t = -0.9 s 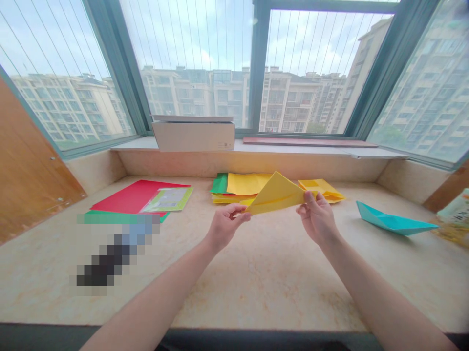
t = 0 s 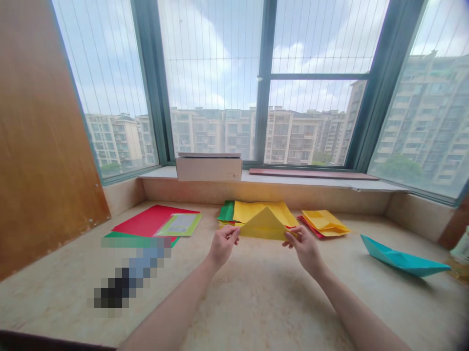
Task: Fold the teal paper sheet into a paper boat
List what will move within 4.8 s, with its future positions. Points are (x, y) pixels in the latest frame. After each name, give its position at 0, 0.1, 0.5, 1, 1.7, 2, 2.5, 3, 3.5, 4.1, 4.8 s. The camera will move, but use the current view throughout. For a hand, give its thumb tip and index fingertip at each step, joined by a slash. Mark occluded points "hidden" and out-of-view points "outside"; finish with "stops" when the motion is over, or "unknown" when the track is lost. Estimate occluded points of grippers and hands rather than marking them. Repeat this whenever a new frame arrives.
left hand: (243, 229)/(244, 233) (242, 229)/(244, 230) (240, 227)/(242, 230) (241, 226)/(241, 220) (244, 238)/(249, 223) (236, 233)/(242, 221) (251, 237)/(249, 222) (248, 236)/(252, 224) (248, 236)/(250, 223) (262, 239)/(268, 234) (254, 234)/(256, 230)
right hand: (286, 233)/(291, 235) (286, 233)/(290, 235) (288, 233)/(290, 236) (286, 233)/(286, 224) (293, 232)/(288, 228) (286, 239)/(279, 228) (296, 232)/(291, 224) (292, 233)/(288, 224) (295, 232)/(292, 228) (269, 251)/(259, 239) (278, 241)/(273, 230)

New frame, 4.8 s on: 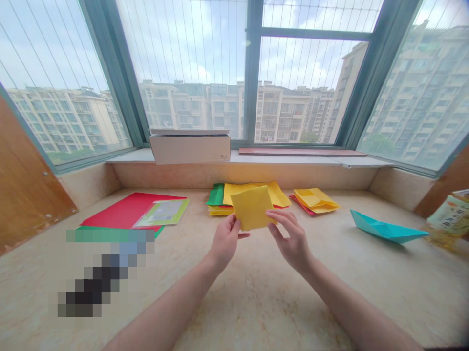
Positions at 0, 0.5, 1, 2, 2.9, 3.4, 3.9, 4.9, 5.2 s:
folded yellow paper: (253, 208) (252, 216) (258, 226) (267, 235) (264, 231) (262, 225) (259, 217) (267, 217) (264, 224)
left hand: (245, 218)/(247, 214) (245, 220)/(242, 225) (248, 221)/(248, 228) (256, 230)/(257, 241) (252, 226)/(253, 238) (251, 224)/(253, 228) (240, 216)/(245, 217) (253, 238)/(255, 217) (251, 226)/(248, 216)
right hand: (271, 225)/(266, 214) (267, 224)/(261, 233) (272, 225)/(271, 241) (292, 213)/(266, 219) (314, 208)/(275, 222) (284, 213)/(275, 225) (283, 214)/(278, 211) (275, 220)/(282, 199) (272, 225)/(278, 200)

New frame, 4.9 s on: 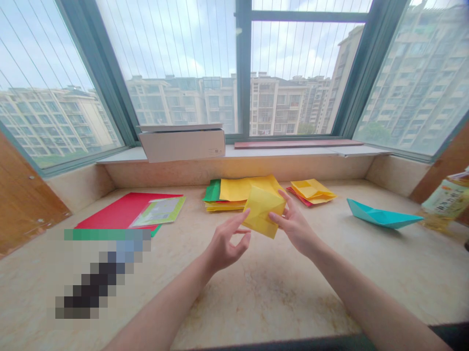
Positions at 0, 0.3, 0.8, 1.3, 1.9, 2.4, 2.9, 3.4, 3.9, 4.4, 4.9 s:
folded yellow paper: (263, 211) (260, 218) (246, 205) (247, 215) (253, 238) (254, 237) (253, 236) (255, 237) (253, 237) (254, 236) (252, 232)
left hand: (249, 233)/(251, 212) (247, 221)/(244, 211) (246, 217)/(246, 211) (248, 223)/(256, 222) (242, 244)/(253, 239) (245, 247)/(251, 245) (240, 237)/(241, 242) (244, 230)/(244, 236) (240, 229)/(246, 229) (245, 230)/(249, 224) (246, 229)/(245, 207)
right hand: (271, 214)/(278, 192) (268, 219)/(274, 194) (265, 227)/(263, 206) (266, 230)/(255, 224) (266, 244)/(259, 246) (268, 231)/(263, 235) (269, 231)/(264, 235) (267, 225)/(266, 232) (263, 225)/(262, 230) (258, 229)/(259, 223) (261, 228)/(253, 216)

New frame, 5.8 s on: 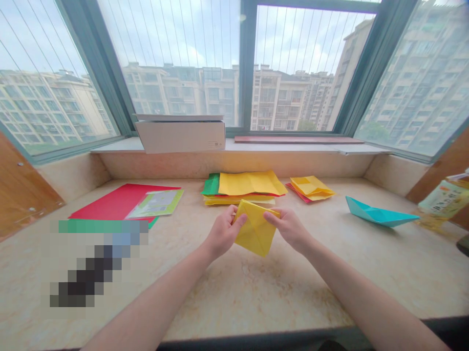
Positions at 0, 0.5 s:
left hand: (249, 216)/(246, 217) (256, 223)/(250, 215)

